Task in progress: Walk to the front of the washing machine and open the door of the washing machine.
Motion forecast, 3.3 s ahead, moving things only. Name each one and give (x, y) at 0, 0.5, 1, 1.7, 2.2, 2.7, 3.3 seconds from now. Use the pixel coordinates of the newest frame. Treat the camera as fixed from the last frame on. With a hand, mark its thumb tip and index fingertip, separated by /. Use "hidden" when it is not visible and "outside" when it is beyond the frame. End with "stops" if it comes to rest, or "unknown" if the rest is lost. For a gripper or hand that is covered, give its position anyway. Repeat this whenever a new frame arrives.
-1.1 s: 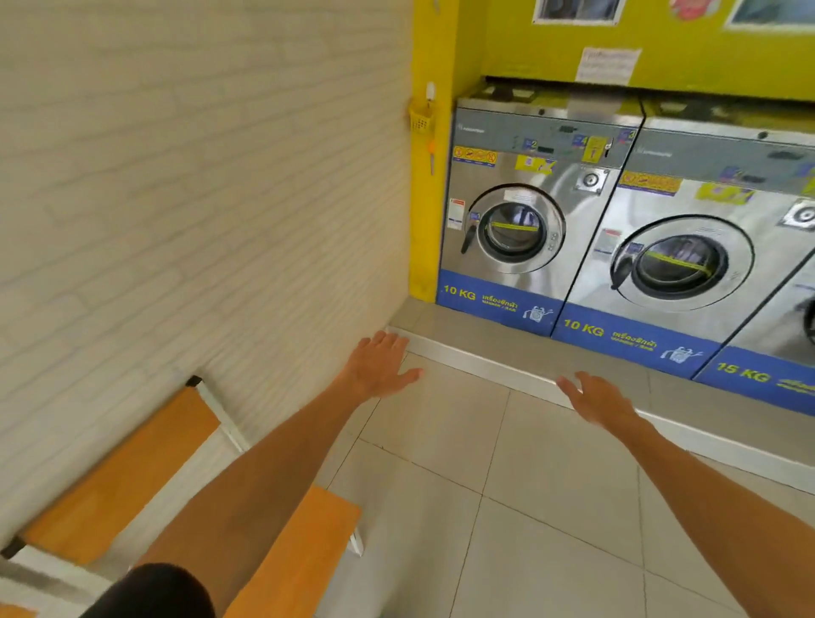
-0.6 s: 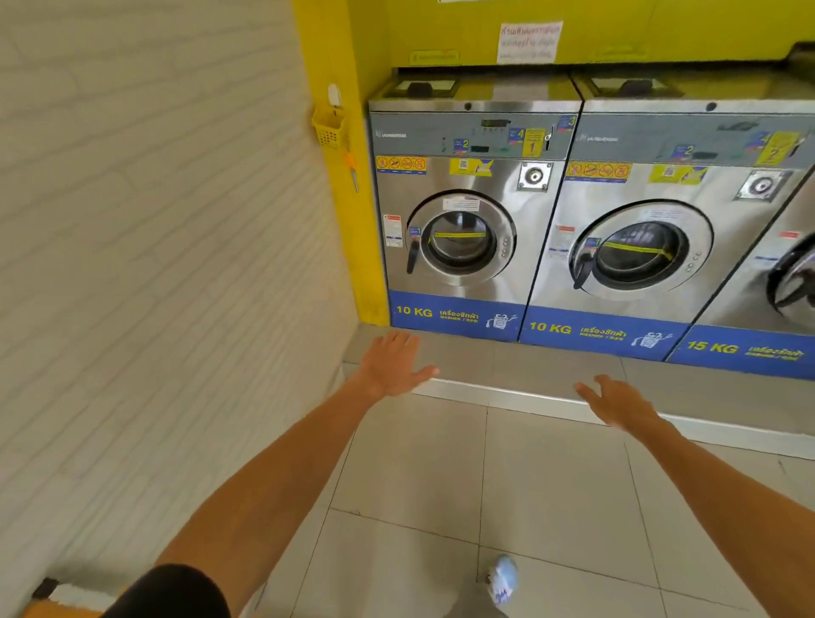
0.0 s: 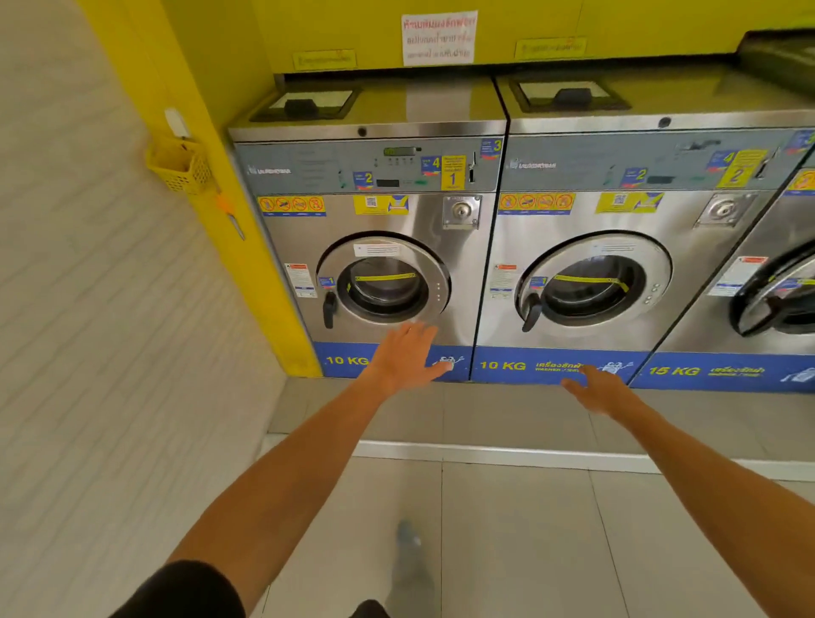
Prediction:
round steel washing machine door: (593, 282) (593, 282) (596, 285) (606, 288) (612, 307) (651, 334) (649, 333)
left hand: (449, 366)/(427, 340) (484, 286)/(490, 264) (500, 263)/(515, 256) (498, 260)/(524, 253) (499, 275)/(522, 252) (507, 279)/(523, 246) (509, 281)/(527, 246)
right hand: (563, 381)/(582, 373) (537, 317)/(549, 306) (525, 307)/(544, 302) (530, 315)/(540, 314) (576, 362)/(578, 350) (652, 398)/(652, 389) (649, 398)/(648, 389)

